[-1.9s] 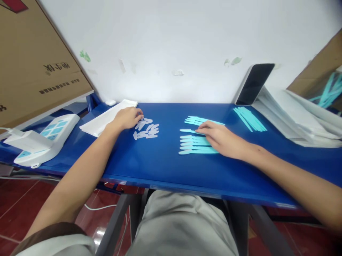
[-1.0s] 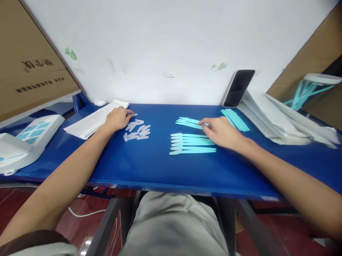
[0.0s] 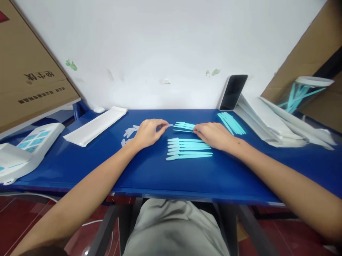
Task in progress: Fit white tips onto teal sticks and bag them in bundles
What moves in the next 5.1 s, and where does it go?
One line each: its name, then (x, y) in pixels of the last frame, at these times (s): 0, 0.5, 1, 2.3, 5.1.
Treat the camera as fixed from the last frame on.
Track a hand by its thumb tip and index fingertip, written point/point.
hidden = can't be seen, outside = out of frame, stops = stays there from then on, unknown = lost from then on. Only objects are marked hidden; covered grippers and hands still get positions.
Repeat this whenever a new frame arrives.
teal stick: (191, 132) (199, 122) (194, 126) (190, 133) (187, 138)
white tip: (170, 125) (173, 129) (174, 127) (175, 136) (173, 138)
left hand: (167, 127)/(169, 127) (169, 130)/(172, 131) (172, 129)/(168, 135) (176, 138)/(164, 144) (189, 219)/(220, 226)
right hand: (196, 132)/(197, 136) (205, 122)/(201, 123) (197, 127)/(195, 130) (196, 133)/(202, 137) (193, 137)/(187, 137)

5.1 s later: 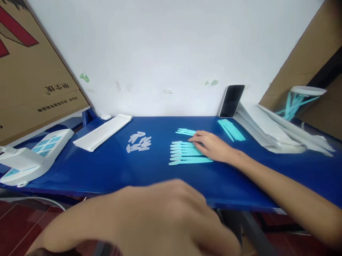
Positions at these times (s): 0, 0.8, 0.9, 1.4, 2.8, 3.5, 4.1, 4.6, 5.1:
teal stick: hidden (193, 134) (191, 133) (190, 136) (192, 131) (190, 132) (189, 139) (188, 137) (189, 143)
white tip: hidden (142, 133) (142, 132) (146, 122) (175, 131) (175, 129) (177, 137) (176, 135) (178, 140)
left hand: (191, 216)/(220, 224) (141, 132)/(141, 133) (141, 133)/(141, 133) (146, 123)/(148, 121) (172, 131)/(174, 130) (173, 130)/(173, 130) (177, 140)/(169, 144) (173, 138)/(165, 142) (177, 143)/(169, 146)
right hand: (195, 142)/(189, 142) (197, 135)/(195, 134) (196, 135)/(193, 135) (194, 137)/(190, 138) (192, 132)/(190, 129) (190, 131)/(191, 134) (184, 142)/(180, 137) (185, 139)/(180, 135) (182, 143)/(182, 145)

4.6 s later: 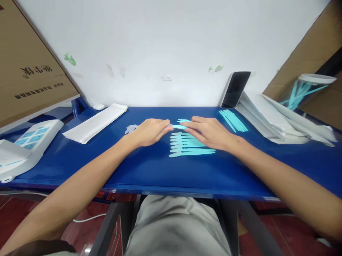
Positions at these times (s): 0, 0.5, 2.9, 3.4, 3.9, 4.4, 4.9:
right hand: (186, 130)/(180, 126) (183, 134)/(182, 136) unknown

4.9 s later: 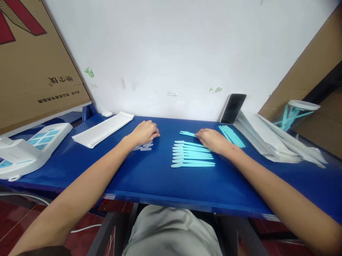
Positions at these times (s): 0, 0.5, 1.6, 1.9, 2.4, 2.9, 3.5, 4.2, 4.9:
teal stick: (195, 135) (196, 136) (193, 132) (190, 134) (190, 135) (189, 137) (189, 138) (188, 142) (189, 144)
white tip: hidden (161, 135) (177, 131) (178, 132) (178, 135) (178, 133) (179, 135) (180, 139) (181, 141)
left hand: (159, 135)/(157, 136) (157, 134)/(160, 134) (176, 134)/(177, 133) (177, 135)/(178, 133) (177, 136)/(174, 135) (180, 133)/(172, 141) (181, 134)/(172, 141) (184, 139)/(174, 146) (180, 135)/(172, 142)

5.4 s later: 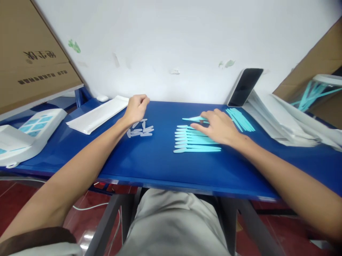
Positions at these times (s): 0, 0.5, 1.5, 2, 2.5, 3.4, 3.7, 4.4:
teal stick: (202, 121) (201, 125) (191, 121) (193, 121) stops
white tip: (190, 127) (194, 128) (179, 120) (181, 120) stops
teal stick: (195, 119) (195, 119) (195, 119) (195, 119) (195, 119) (199, 121) (200, 115) (190, 114)
white tip: hidden hidden hidden hidden hidden (145, 116) (149, 115) (162, 113)
left hand: (148, 100)/(143, 107) (153, 104)/(142, 112) (148, 107)/(148, 107) (148, 116)/(144, 115) (150, 117)/(145, 117) (147, 118)/(148, 119) (146, 116)/(150, 115) (164, 106)/(161, 109)
right hand: (192, 125)/(198, 123) (189, 129)/(203, 130) (192, 123)/(187, 113) (196, 122)/(186, 117) (198, 121)/(190, 120) (201, 121)/(200, 122) (203, 116)/(202, 117) (194, 119)/(190, 118)

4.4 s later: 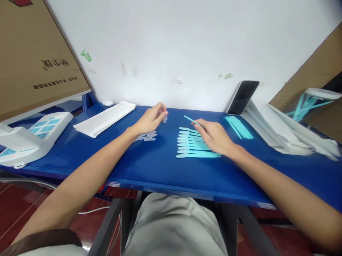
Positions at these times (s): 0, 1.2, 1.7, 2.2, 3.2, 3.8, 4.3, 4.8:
teal stick: (195, 122) (195, 129) (195, 127) (194, 128) (194, 131) (196, 129) (200, 123) (197, 129)
white tip: (166, 119) (179, 120) (179, 120) (184, 127) (189, 130) (188, 127) (190, 119) (186, 127)
left hand: (168, 113)/(165, 115) (184, 118)/(186, 117) (182, 117)/(185, 117) (190, 131)/(186, 130) (192, 134)/(180, 139) (187, 123)/(179, 131) (168, 112)/(163, 118) (177, 130)/(167, 136)
right hand: (196, 126)/(192, 124) (191, 131)/(192, 134) (194, 129)/(195, 132) (192, 131)/(195, 138) (191, 135)/(191, 138) (195, 130)/(188, 132) (202, 126)/(193, 119) (201, 127)/(197, 128)

